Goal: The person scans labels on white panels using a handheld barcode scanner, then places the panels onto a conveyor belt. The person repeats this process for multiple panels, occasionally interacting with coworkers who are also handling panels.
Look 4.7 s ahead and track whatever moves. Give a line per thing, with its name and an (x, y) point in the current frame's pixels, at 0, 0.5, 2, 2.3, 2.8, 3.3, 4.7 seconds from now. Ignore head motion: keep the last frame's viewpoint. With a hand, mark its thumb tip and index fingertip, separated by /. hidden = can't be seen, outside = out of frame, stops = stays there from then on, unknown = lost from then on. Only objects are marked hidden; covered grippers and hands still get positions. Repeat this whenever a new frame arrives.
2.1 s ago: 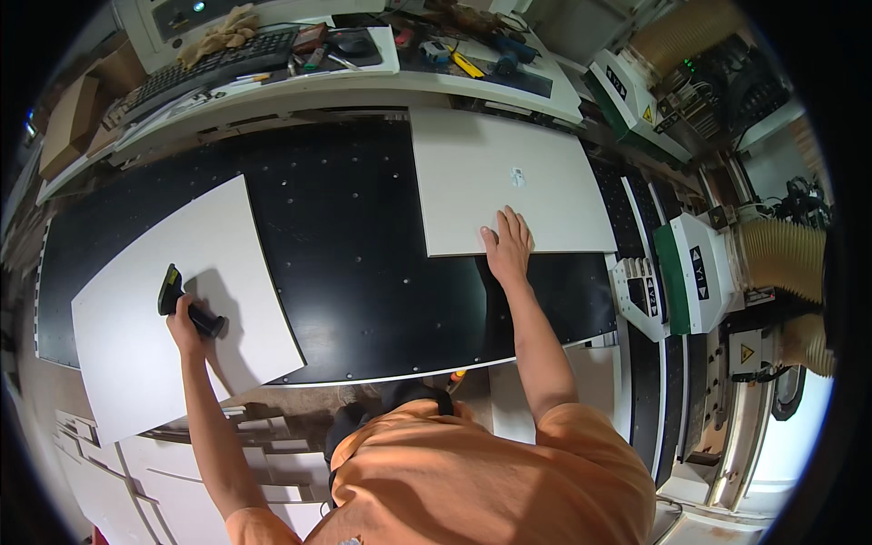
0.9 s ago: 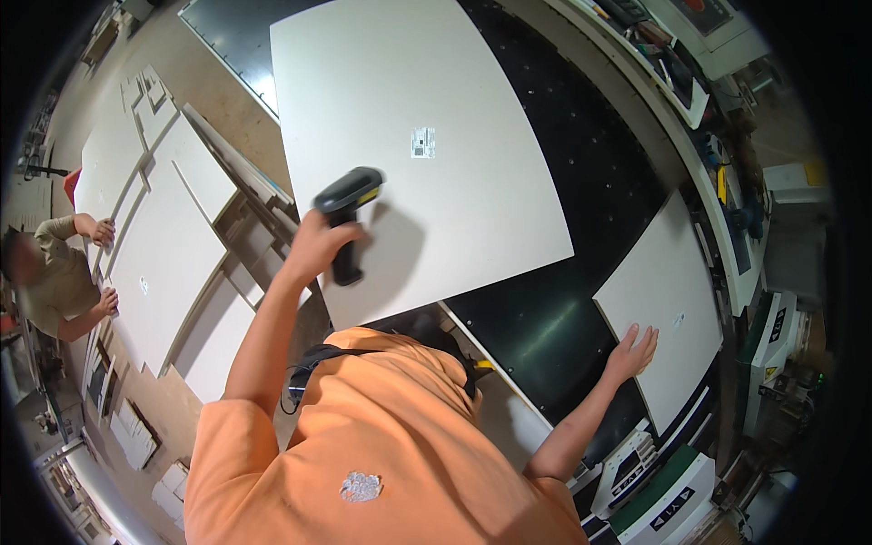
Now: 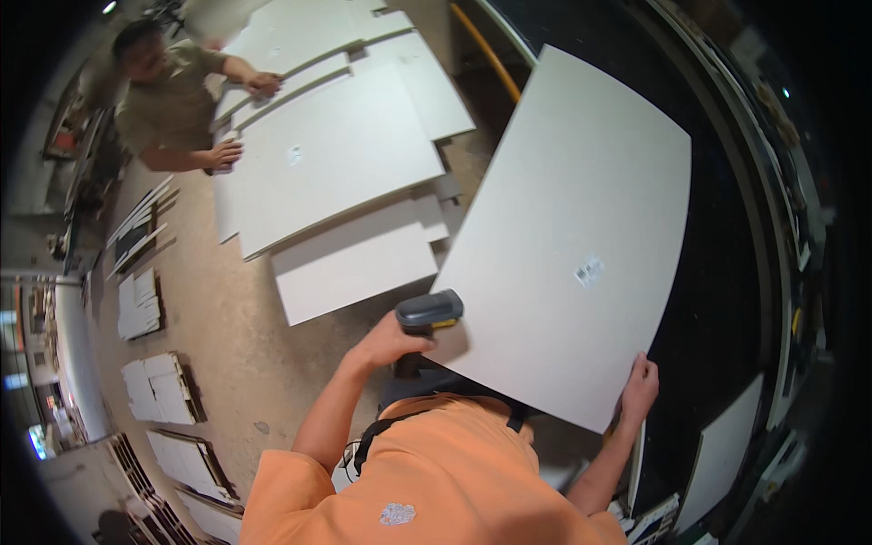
black handheld barcode scanner: (425, 322) (276, 417) (208, 519) outside outside outside outside
large white labeled panel: (579, 245) (302, 367) (180, 461) (201, 508) outside outside outside
left hand: (432, 345)/(433, 326) (282, 439)/(281, 430) (204, 516)/(206, 515) outside outside outside outside
right hand: (641, 354)/(638, 361) (547, 341)/(541, 338) (161, 409)/(169, 395) (176, 470)/(181, 457) (220, 542)/(222, 532) outside outside

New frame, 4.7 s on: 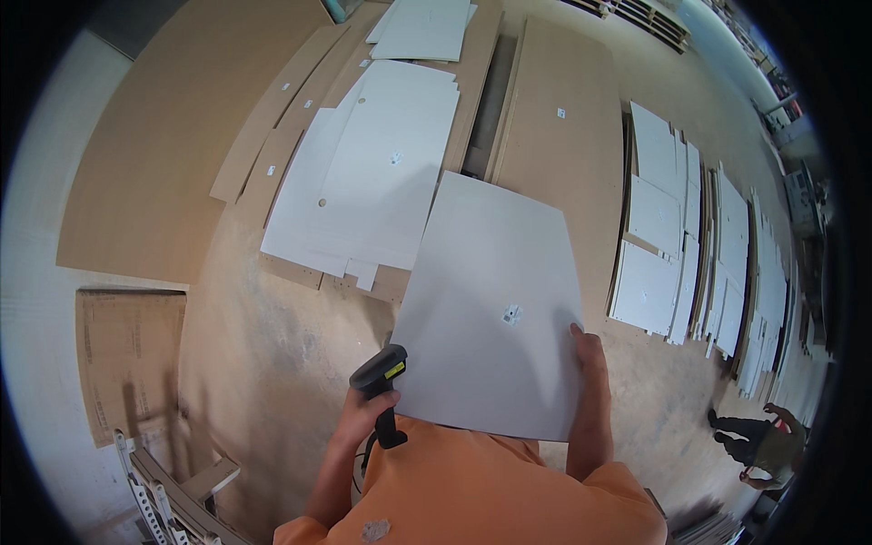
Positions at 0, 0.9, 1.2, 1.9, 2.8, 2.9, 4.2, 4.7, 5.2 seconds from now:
black handheld barcode scanner: (380, 384) (307, 130) (326, 128) (399, 262) (570, 350) (571, 348) (710, 512) (709, 533) (715, 544)
large white labeled panel: (493, 302) (399, 105) (393, 91) (421, 30) hidden hidden hidden hidden hidden
left hand: (395, 393)/(393, 379) (311, 127)/(314, 140) (331, 125)/(330, 135) (404, 262)/(405, 271) (564, 361)/(561, 344) (567, 358)/(565, 340) (709, 514)/(707, 513) (709, 534)/(707, 532) outside
right hand: (572, 324)/(578, 339) (462, 106)/(473, 119) (448, 141)/(450, 150) (406, 326)/(417, 330) (497, 490)/(494, 490) (502, 488)/(498, 486) (659, 513)/(658, 512) (660, 513)/(657, 511) outside

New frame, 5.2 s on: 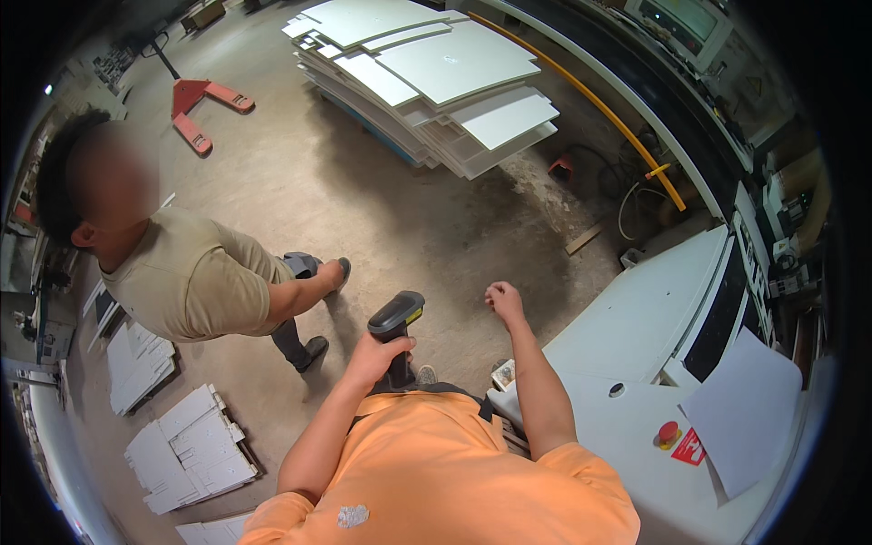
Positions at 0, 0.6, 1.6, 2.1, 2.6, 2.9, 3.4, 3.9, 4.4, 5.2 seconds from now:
black handheld barcode scanner: (396, 324) (471, 145) (442, 88) (445, 80) (428, 87) (407, 106) (499, 142) (549, 103) (556, 78) (576, 74)
medium white labeled panel: (454, 60) (454, 60) (473, 62) (473, 62) (474, 65) (495, 63) (570, 80) (642, 89) (638, 67) (612, 46)
left hand: (413, 343)/(409, 337) (472, 155)/(465, 161) (444, 93)/(434, 96) (445, 84)/(435, 88) (429, 90)/(418, 95) (415, 110)/(406, 115) (508, 150)/(505, 150) (555, 108)/(551, 112) (561, 79)/(558, 83) (582, 73)/(578, 78)
right hand: (490, 293)/(488, 293) (519, 231)/(516, 235) (491, 128)/(488, 138) (493, 128)/(490, 137) (500, 132)/(495, 140) (541, 144)/(535, 156) (608, 156)/(609, 173) (656, 166)/(654, 180) (659, 131)/(655, 135) (639, 188)/(640, 198)

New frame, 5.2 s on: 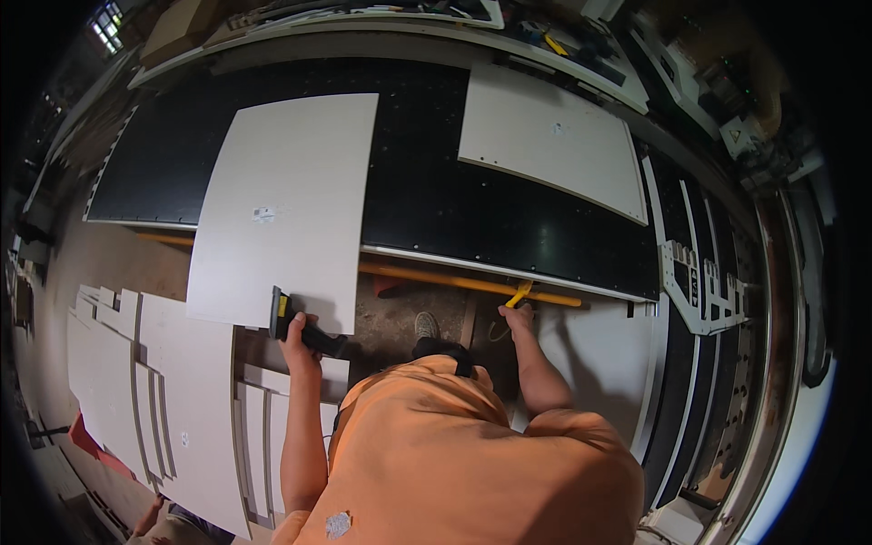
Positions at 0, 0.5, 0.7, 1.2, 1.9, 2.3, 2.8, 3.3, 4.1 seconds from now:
black handheld barcode scanner: (293, 323) (272, 269) (278, 262) (276, 265) (272, 274) (266, 253) (271, 248) (268, 249) (232, 286)
white panel with groove and drilled holes: (552, 134) (552, 134) (552, 134) (552, 134) (552, 134) (552, 134) (554, 133) (528, 143) (432, 138)
medium white labeled panel: (283, 207) (278, 172) (274, 171) (274, 171) (278, 156) (278, 146) (269, 148) (257, 154) (251, 147)
yellow air blow gun: (519, 294) (617, 325) (584, 291) (588, 318) (659, 252) (520, 316) stops
left hand: (297, 314)/(302, 316) (278, 261)/(279, 262) (284, 252)/(286, 253) (284, 257)/(289, 258) (278, 267)/(283, 269) (274, 245)/(276, 249) (276, 239)/(280, 244) (275, 242)/(279, 245) (232, 283)/(243, 288)
right hand: (498, 302)/(506, 307) (608, 326)/(609, 317) (583, 306)/(570, 304) (579, 322)/(567, 324) (656, 250)/(646, 263) (574, 304)/(571, 304) (530, 144)/(539, 130) (484, 166)/(489, 144) (338, 176)/(352, 163)

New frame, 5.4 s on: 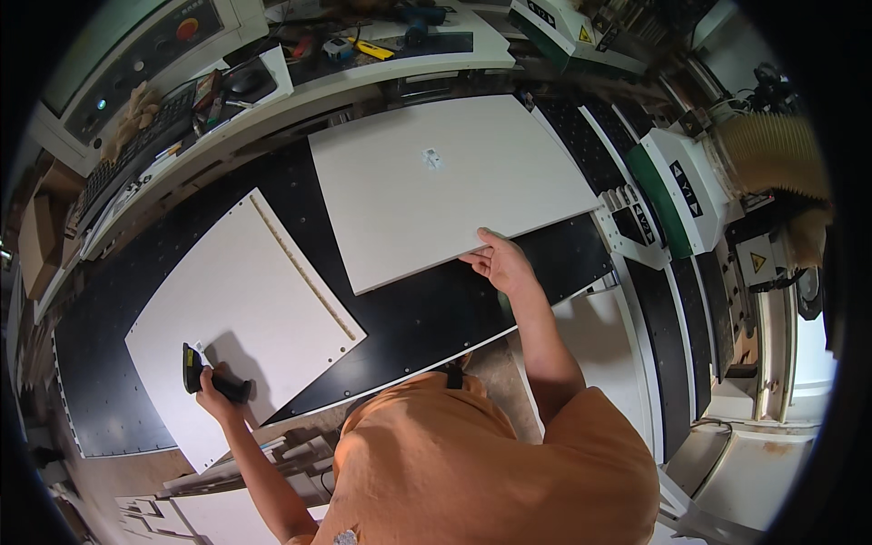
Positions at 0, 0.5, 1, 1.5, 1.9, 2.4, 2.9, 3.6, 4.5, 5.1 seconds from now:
black handheld barcode scanner: (206, 373) (195, 387) (207, 377) (243, 465) (248, 464) outside outside outside outside outside
white panel with groove and drilled holes: (238, 327) (230, 333) (243, 320) (251, 328) (257, 342) (346, 524) outside outside outside outside
medium white labeled panel: (443, 177) (482, 142) (504, 138) (473, 147) (470, 166) (470, 166) hidden hidden hidden hidden
left hand: (206, 368)/(214, 368) (194, 379)/(204, 384) (207, 371)/(218, 375) (238, 454)/(245, 454) (246, 457)/(253, 455) outside outside outside outside outside
right hand: (477, 238)/(472, 242) (459, 236)/(475, 222) (486, 229)/(488, 224) (485, 227)/(489, 222) (375, 279)/(378, 252) (419, 426)/(413, 411) outside outside outside outside

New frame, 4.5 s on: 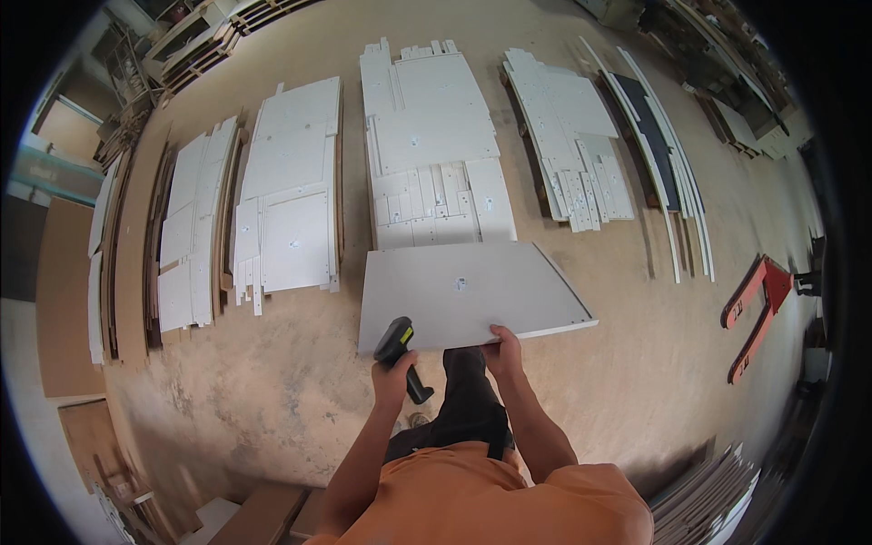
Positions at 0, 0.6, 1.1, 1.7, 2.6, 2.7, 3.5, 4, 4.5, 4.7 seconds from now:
black handheld barcode scanner: (398, 353) (384, 394) (381, 366) (420, 373) outside outside outside outside outside outside
white panel with groove and drilled holes: (463, 293) (443, 194) (433, 151) (433, 151) hidden hidden hidden hidden hidden hidden
left hand: (410, 361)/(408, 363) (399, 398)/(390, 400) (398, 373)/(390, 379) (421, 391)/(413, 381) outside outside outside outside outside outside
right hand: (493, 326)/(490, 319) (459, 222)/(458, 221) (413, 235)/(420, 234) (541, 430)/(535, 436) unknown

